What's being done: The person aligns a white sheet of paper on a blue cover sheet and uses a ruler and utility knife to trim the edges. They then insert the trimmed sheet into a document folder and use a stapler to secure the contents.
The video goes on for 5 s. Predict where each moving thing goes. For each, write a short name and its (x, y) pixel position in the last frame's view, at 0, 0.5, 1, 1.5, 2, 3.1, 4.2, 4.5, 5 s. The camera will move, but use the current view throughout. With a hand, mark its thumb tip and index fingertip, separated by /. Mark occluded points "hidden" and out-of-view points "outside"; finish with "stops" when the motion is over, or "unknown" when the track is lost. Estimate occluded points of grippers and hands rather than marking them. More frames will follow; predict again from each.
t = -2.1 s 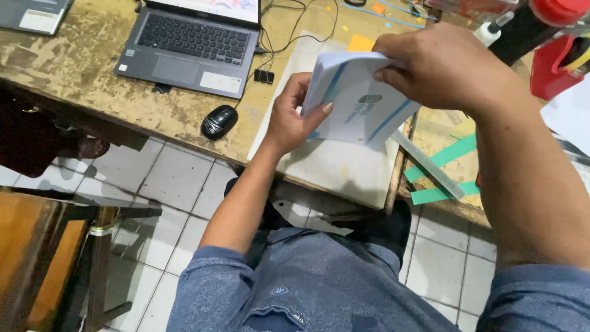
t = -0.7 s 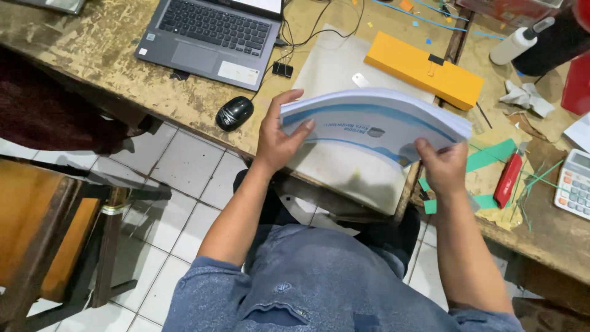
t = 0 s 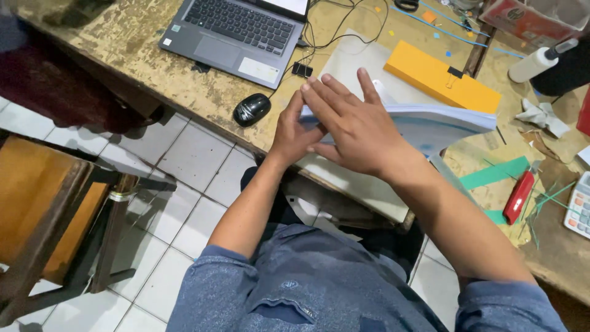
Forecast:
paper stack with blue and white printed cover: (415, 127) (373, 110) (404, 118) (377, 107) (367, 99) (392, 71) (449, 65) (453, 89) (441, 83)
left hand: (327, 125)/(320, 94) (304, 108)/(268, 71) (352, 133)/(348, 116) (334, 142)/(331, 128) (324, 146)/(320, 136) (350, 124)/(345, 125) (412, 121)/(391, 98) (417, 129)/(393, 114) (398, 134)/(376, 140)
right hand: (314, 147)/(306, 86) (431, 113)/(428, 105) (423, 152)/(437, 134) (397, 149)/(408, 133) (403, 151)/(408, 144) (563, 271)/(560, 270) outside outside (551, 116)/(533, 106)

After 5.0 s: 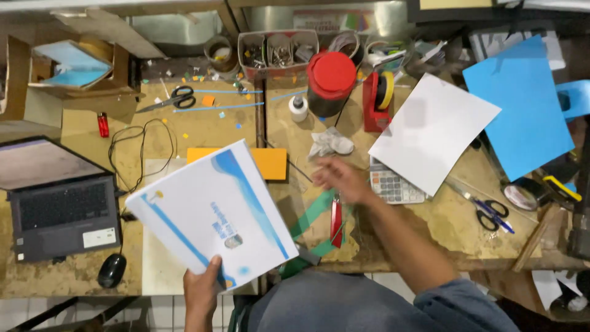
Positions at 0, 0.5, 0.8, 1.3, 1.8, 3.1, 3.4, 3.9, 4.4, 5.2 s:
paper stack with blue and white printed cover: (217, 217) (231, 160) (235, 155) (237, 157) (243, 166) stops
blank white paper sheet: (434, 133) (434, 133) (434, 133) (427, 139) (370, 198) (123, 221) (27, 241) (195, 263) (188, 267) (189, 292)
glossy blue cover sheet: (519, 106) (519, 106) (519, 106) (519, 106) (519, 106) (312, 241) (236, 262) (271, 245) (271, 245) (197, 219)
left hand: (216, 261)/(212, 260) (223, 193)/(218, 191) (225, 176)/(217, 178) (211, 190)/(191, 179) (334, 221)/(328, 213) (94, 276)/(98, 262) (8, 309)/(11, 304) (162, 270)/(162, 264) (169, 271)/(168, 264) (171, 295)/(150, 280)
right hand: (323, 175)/(315, 161) (285, 196)/(290, 188) (413, 171)/(427, 171) (434, 181)/(442, 185) (447, 206)/(438, 209) (371, 287)/(372, 290) (298, 278)/(301, 266) outside outside (253, 245)/(270, 224)

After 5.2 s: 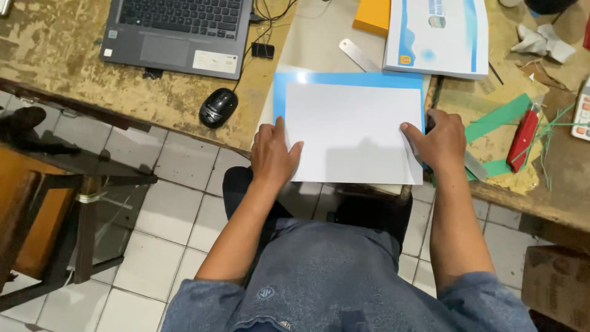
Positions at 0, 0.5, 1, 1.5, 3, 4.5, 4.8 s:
blank white paper sheet: (353, 134) (355, 145) (357, 139) (363, 125) (344, 138) (383, 110) (380, 108)
glossy blue cover sheet: (346, 79) (337, 92) (283, 136) (284, 135) (437, 128) (472, 130) (480, 126)
left hand: (300, 145)/(279, 120) (289, 132)/(264, 114) (290, 130)/(286, 121) (280, 121)/(287, 115) (278, 130)/(280, 125) (306, 125)/(301, 127) (301, 126)/(297, 128)
right hand: (402, 131)/(429, 115) (410, 131)/(425, 113) (412, 124)/(422, 125) (426, 126)/(433, 117) (441, 111)/(444, 131) (440, 140)/(454, 123) (439, 139)/(452, 122)

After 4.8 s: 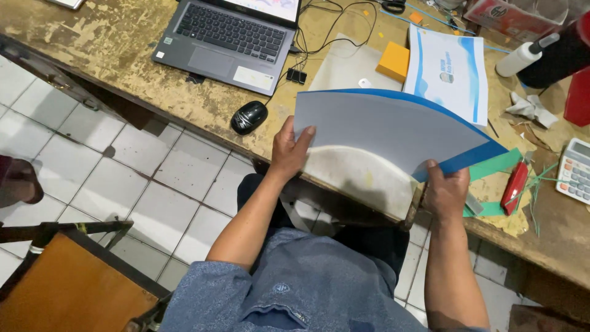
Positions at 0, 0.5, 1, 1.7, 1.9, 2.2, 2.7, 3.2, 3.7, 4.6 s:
blank white paper sheet: (383, 129) (322, 151) (302, 157) (306, 160) (318, 158) stops
glossy blue cover sheet: (466, 159) (394, 156) (371, 157) (374, 157) (385, 151) (385, 151) (384, 150) (384, 148) (384, 153) (385, 144)
left hand: (316, 129)/(311, 131) (272, 158)/(268, 156) (256, 166)/(254, 164) (260, 170)/(258, 168) (272, 168)/(270, 167) (274, 169)/(270, 167) stops
right hand: (430, 169)/(441, 155) (394, 176)/(400, 159) (393, 199)/(388, 183) (368, 204)/(373, 184) (342, 206)/(344, 186) (343, 211)/(342, 186) (343, 210)/(345, 186) (336, 207)/(339, 178) (331, 209)/(335, 181) (362, 195)/(386, 163)

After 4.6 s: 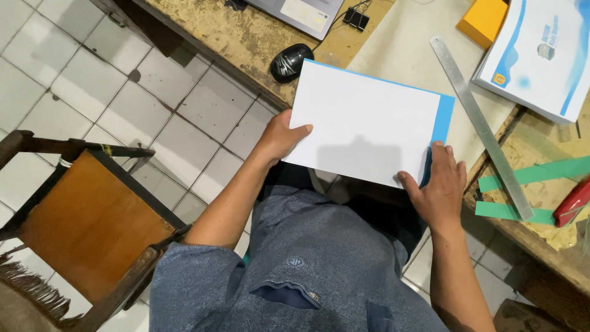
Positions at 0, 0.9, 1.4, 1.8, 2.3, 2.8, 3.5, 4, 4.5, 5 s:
blank white paper sheet: (362, 124) (367, 124) (365, 130) (356, 134) (354, 135) (352, 138) (342, 135) (330, 143) (333, 150) (334, 151)
glossy blue cover sheet: (442, 123) (443, 134) (438, 149) (434, 139) (428, 149) (427, 148) (414, 149) (404, 161) (407, 175) (408, 175)
left hand: (311, 128)/(303, 121) (313, 127)/(306, 122) (314, 132)/(306, 128) (307, 142)/(300, 140) (299, 142)/(295, 136) (298, 145)/(294, 141) (285, 143)/(282, 138) (282, 149)/(279, 144) stops
right hand: (399, 174)/(435, 144) (368, 185)/(382, 156) (360, 187)/(370, 162) (387, 195)/(398, 169) (401, 201)/(408, 185) (402, 198)/(406, 186) (403, 197)/(408, 185) (414, 207)/(422, 193) (398, 214)/(397, 214) (397, 213)/(396, 214)

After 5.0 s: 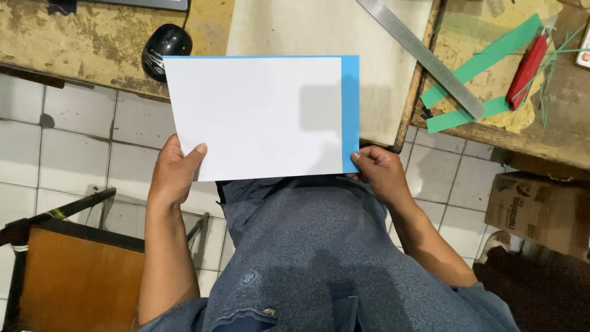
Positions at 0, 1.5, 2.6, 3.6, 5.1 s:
blank white paper sheet: (260, 116) (259, 76) (260, 88) (264, 86) (263, 82)
glossy blue cover sheet: (350, 111) (338, 40) (342, 74) (338, 72) (336, 72)
steel ruler: (418, 51) (418, 51) (361, 33) (365, 25) (377, 22)
left hand: (202, 146)/(197, 137) (260, 90)/(243, 65) (315, 55)/(312, 33) (313, 58)/(307, 35) (314, 58)/(305, 36)
right hand: (354, 156)/(354, 156) (343, 95)/(338, 92) (376, 143)/(383, 117) (336, 156)/(346, 133) (340, 154)/(348, 135)

